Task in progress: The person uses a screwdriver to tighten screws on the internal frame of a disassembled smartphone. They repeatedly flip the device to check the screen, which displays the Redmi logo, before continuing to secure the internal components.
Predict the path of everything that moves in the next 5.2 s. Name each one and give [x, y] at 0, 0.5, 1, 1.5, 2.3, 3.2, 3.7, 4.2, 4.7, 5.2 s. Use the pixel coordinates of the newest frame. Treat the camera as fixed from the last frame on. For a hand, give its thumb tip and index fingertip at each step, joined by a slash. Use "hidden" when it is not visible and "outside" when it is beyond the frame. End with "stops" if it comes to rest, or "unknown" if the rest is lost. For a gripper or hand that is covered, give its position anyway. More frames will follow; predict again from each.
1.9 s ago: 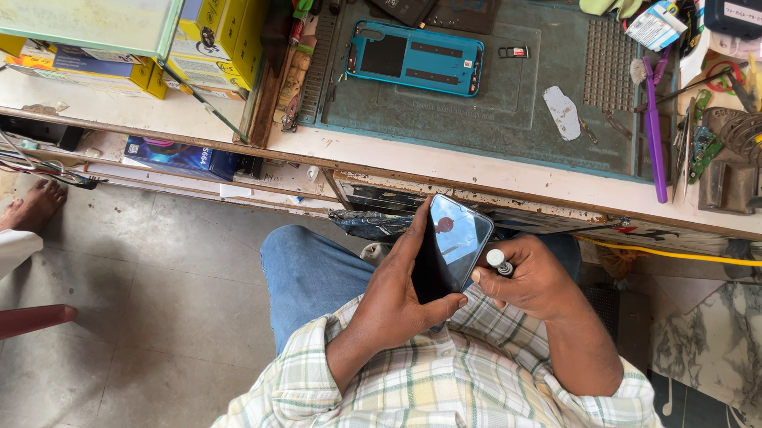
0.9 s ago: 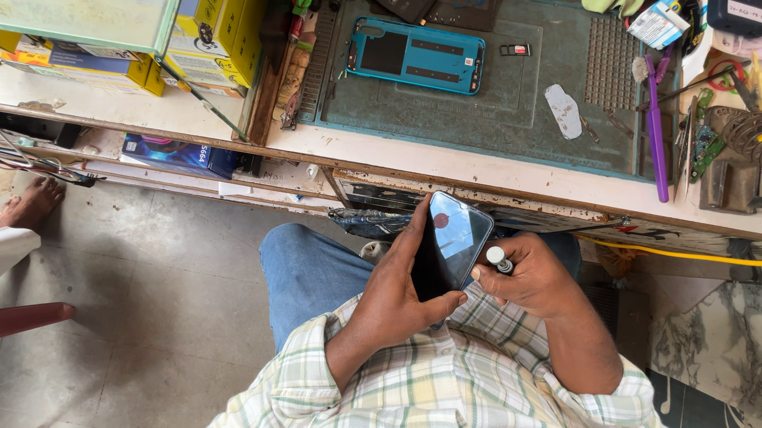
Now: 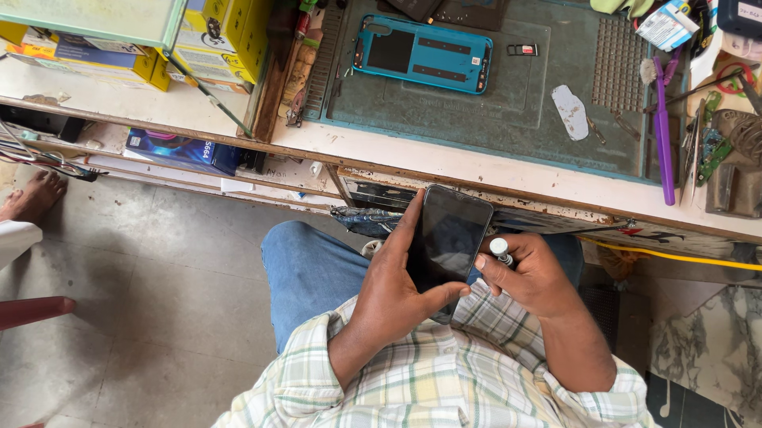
left hand: [468, 294]/[417, 189] [424, 251]/[415, 195] [427, 258]/[416, 190] [469, 292]/[415, 188] [467, 295]/[415, 190] stops
right hand: [480, 262]/[482, 274] [488, 250]/[482, 253] [489, 250]/[482, 252] [478, 259]/[474, 269] [474, 269]/[475, 273] stops

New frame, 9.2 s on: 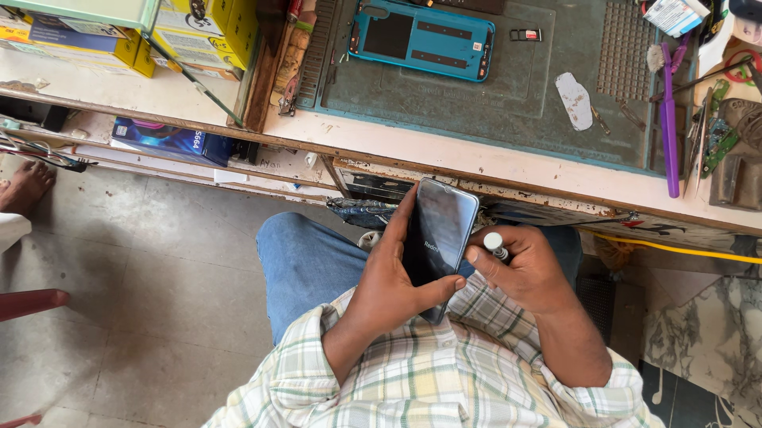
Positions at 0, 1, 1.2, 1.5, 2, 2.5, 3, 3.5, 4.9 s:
black smartphone without back cover: [438, 246] [433, 282] [435, 284] [433, 285] [436, 287] [436, 286] [437, 285] [440, 293] [439, 286]
silver precision screwdriver: hidden [512, 227] [512, 231] [504, 234] [487, 242] [481, 241] [484, 244] [485, 246] [489, 235]
left hand: [460, 285]/[414, 184] [410, 248]/[479, 260] [412, 248]/[480, 271] [409, 242]/[477, 283] [414, 245]/[479, 281] [417, 243]/[477, 289] [420, 245]/[478, 284] [425, 250]/[480, 310] [421, 243]/[480, 280]
right hand: [473, 254]/[470, 256] [506, 241]/[556, 196] [498, 242]/[550, 194] [492, 246]/[542, 198] [478, 256]/[514, 208] [477, 261]/[509, 209] [475, 261]/[519, 207] [493, 250]/[504, 213] [477, 252]/[523, 193]

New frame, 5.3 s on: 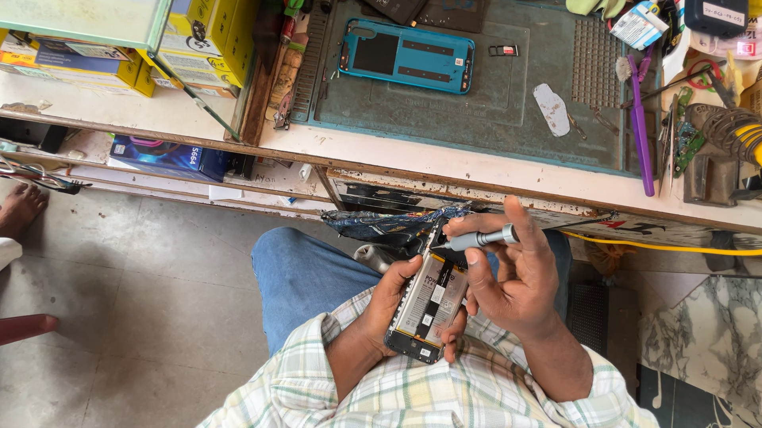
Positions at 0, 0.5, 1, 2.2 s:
left hand: [417, 253]/[468, 306] [414, 252]/[470, 286] [414, 252]/[470, 283] [414, 251]/[466, 297]

